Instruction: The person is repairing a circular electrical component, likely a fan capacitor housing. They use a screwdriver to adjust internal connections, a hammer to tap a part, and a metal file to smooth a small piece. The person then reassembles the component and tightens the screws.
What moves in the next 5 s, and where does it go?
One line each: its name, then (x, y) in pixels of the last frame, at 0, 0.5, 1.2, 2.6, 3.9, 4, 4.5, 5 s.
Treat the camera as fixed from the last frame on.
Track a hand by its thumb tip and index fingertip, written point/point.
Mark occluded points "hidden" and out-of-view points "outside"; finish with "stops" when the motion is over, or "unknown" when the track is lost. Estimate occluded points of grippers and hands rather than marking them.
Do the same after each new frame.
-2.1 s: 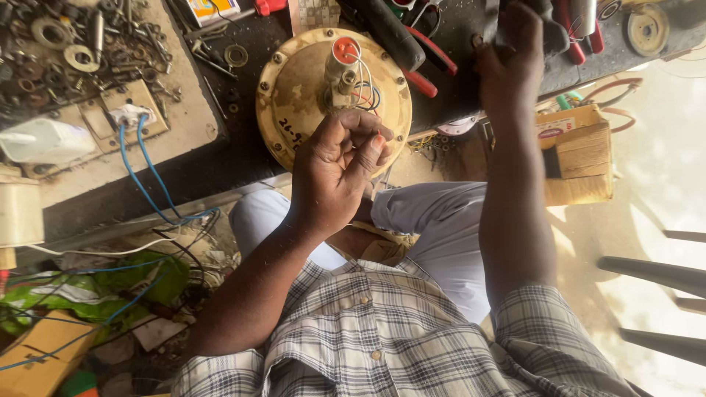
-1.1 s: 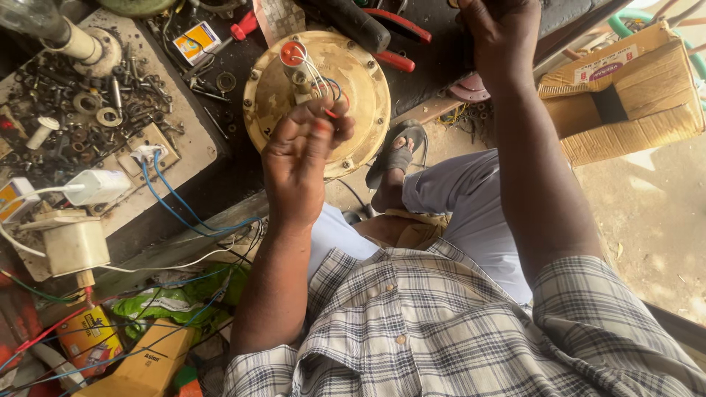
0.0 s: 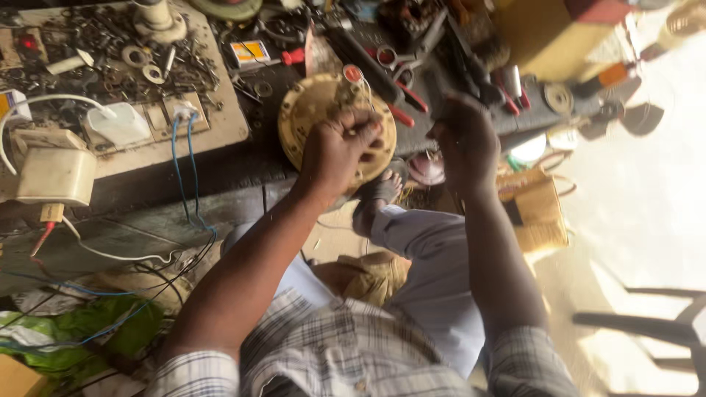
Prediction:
flat grey metal blade: (412, 113) (370, 136) (375, 136) (370, 151) (377, 147) stops
left hand: (381, 125)/(384, 120) (373, 147)/(379, 142) (375, 148)/(379, 142) (380, 151)/(383, 145) (378, 163)/(381, 151) stops
right hand: (438, 118)/(447, 96) (404, 125)/(405, 113) (394, 142)/(399, 127) (401, 150)/(404, 137) (384, 164)/(380, 136) (385, 161)/(378, 138) (383, 160)/(376, 139) (383, 161)/(375, 145)

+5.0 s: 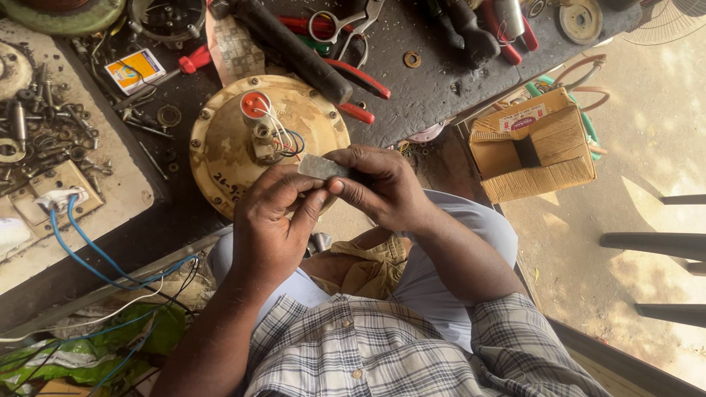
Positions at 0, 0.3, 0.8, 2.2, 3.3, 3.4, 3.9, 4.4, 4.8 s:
flat grey metal blade: (325, 169) (330, 162) (310, 189) (313, 184) (335, 153) (440, 65) (314, 179) stops
left hand: (326, 191)/(323, 181) (326, 187)/(323, 177) (310, 175)/(313, 163) (328, 189)/(328, 170) (318, 181)/(324, 169) (319, 178)/(323, 165) (322, 186)/(322, 169) (332, 192)/(326, 171) (332, 191)/(326, 172)
right hand: (334, 190)/(322, 165) (341, 180)/(328, 155) (339, 202)/(332, 174) (320, 197)/(344, 167) (389, 134)/(388, 136) (442, 95)/(422, 108) (331, 188)/(348, 169) (325, 198)/(344, 173) (324, 197)/(345, 173)

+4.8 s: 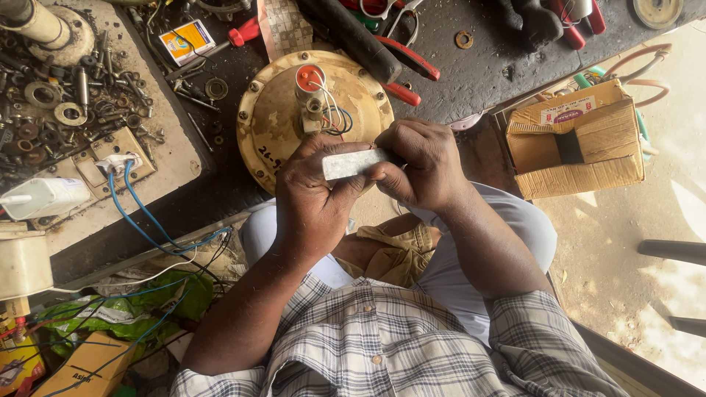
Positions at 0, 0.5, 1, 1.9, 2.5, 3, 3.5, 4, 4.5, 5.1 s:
flat grey metal blade: (355, 163) (355, 165) (356, 166) (355, 173) (355, 174) (364, 163) (397, 162) (375, 177) (347, 169) (345, 175)
thin red lead wire: (334, 132) (334, 132) (335, 132) (337, 133) (341, 136) (340, 136) (341, 135) (360, 148) (356, 147) (355, 151)
left hand: (377, 171)/(372, 151) (380, 173)/(373, 152) (379, 172)/(374, 153) (378, 175)/(375, 152) (376, 177)/(373, 155) (371, 174)/(373, 161) (368, 165)/(371, 154) (362, 164)/(358, 152) (351, 170)/(346, 149) (354, 176)/(349, 154)
right hand: (367, 177)/(388, 154) (368, 178)/(389, 154) (369, 181)/(389, 157) (371, 187)/(392, 160) (369, 191)/(391, 163) (382, 159)/(406, 146) (414, 174)/(421, 159) (388, 194)/(394, 165) (362, 185)/(375, 156) (360, 191)/(372, 157)

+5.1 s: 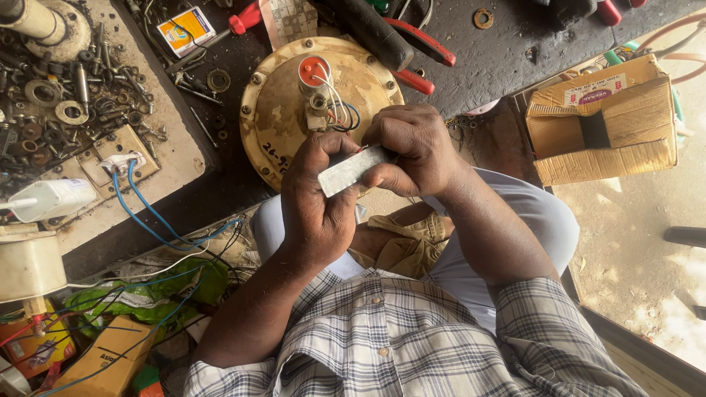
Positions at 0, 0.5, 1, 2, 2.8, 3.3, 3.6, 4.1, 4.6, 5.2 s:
flat grey metal blade: (352, 171) (354, 170) (364, 159) hidden (442, 103) (442, 109) (448, 115) (458, 140) (455, 160) (440, 142)
thin red lead wire: (362, 148) (363, 147) (360, 143) (353, 135) (384, 156) (388, 162) (351, 135) stops
left hand: (361, 173)/(355, 151) (352, 176)/(358, 154) (357, 166)/(359, 155) (356, 158)/(356, 148) (378, 166)/(375, 160) stops
right hand: (367, 189)/(380, 152) (364, 190)/(382, 145) (370, 179)/(393, 142) (500, 98)/(473, 103) (404, 156)/(418, 107) (404, 166)/(420, 110) (401, 168)/(423, 116) (402, 168)/(440, 134) (400, 171)/(440, 153) (440, 171)/(431, 166)

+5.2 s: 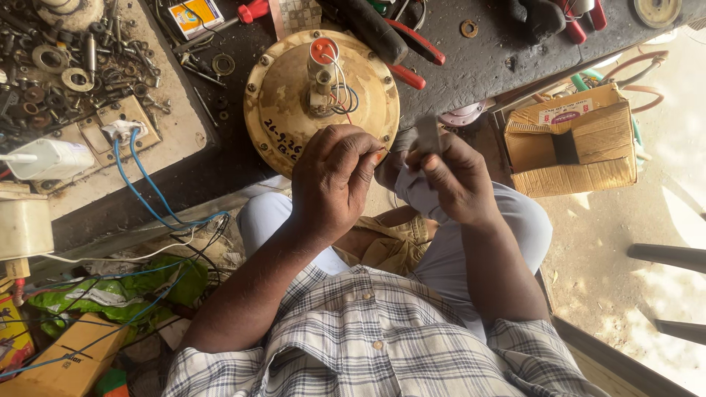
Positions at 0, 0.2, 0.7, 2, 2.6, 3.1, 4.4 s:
flat grey metal blade: (428, 137) (418, 140) (393, 148) (379, 166) (381, 159) (380, 152) (403, 146)
left hand: (376, 153)/(374, 144) (376, 153)/(375, 143) (373, 161)/(370, 150) (375, 165)/(374, 147) (371, 160)/(373, 145) (369, 156)/(370, 139) (366, 154)/(357, 146)
right hand: (427, 162)/(418, 159) (413, 156)/(403, 151) (377, 187)/(395, 149) (375, 195)/(404, 149) (373, 190)/(398, 157) (366, 181)/(389, 158) (410, 177)/(408, 159)

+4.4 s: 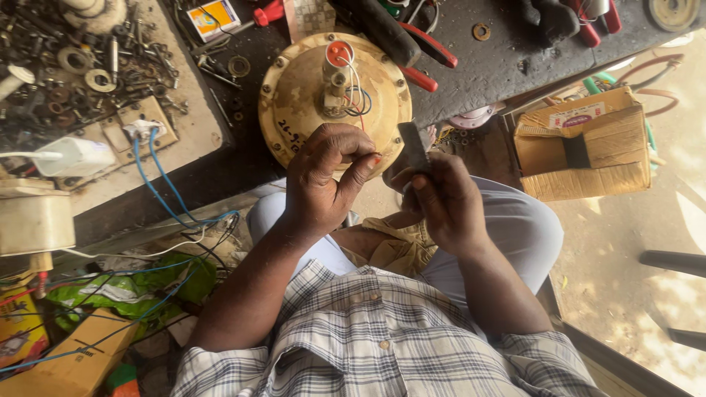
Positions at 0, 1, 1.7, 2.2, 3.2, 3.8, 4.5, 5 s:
flat grey metal blade: (413, 149) (353, 156) (336, 147) (347, 148) (500, 90) (480, 14) (470, 29) (470, 29)
thin red lead wire: (363, 124) (352, 129) (350, 116) (349, 112) (348, 129) (349, 126) (354, 133) (348, 132)
left hand: (377, 157)/(368, 149) (336, 136)/(340, 121) (350, 142)/(353, 130) (352, 143)/(355, 124) (335, 125)/(341, 115) (335, 124)/(336, 112) (336, 136)/(333, 116) (338, 135)/(333, 123)
right hand: (419, 179)/(418, 162) (361, 175)/(376, 129) (351, 166)/(374, 126) (357, 168)/(379, 125) (513, 116)/(498, 112) (481, 63)/(493, 39) (390, 149)/(406, 130) (355, 148)/(358, 134)

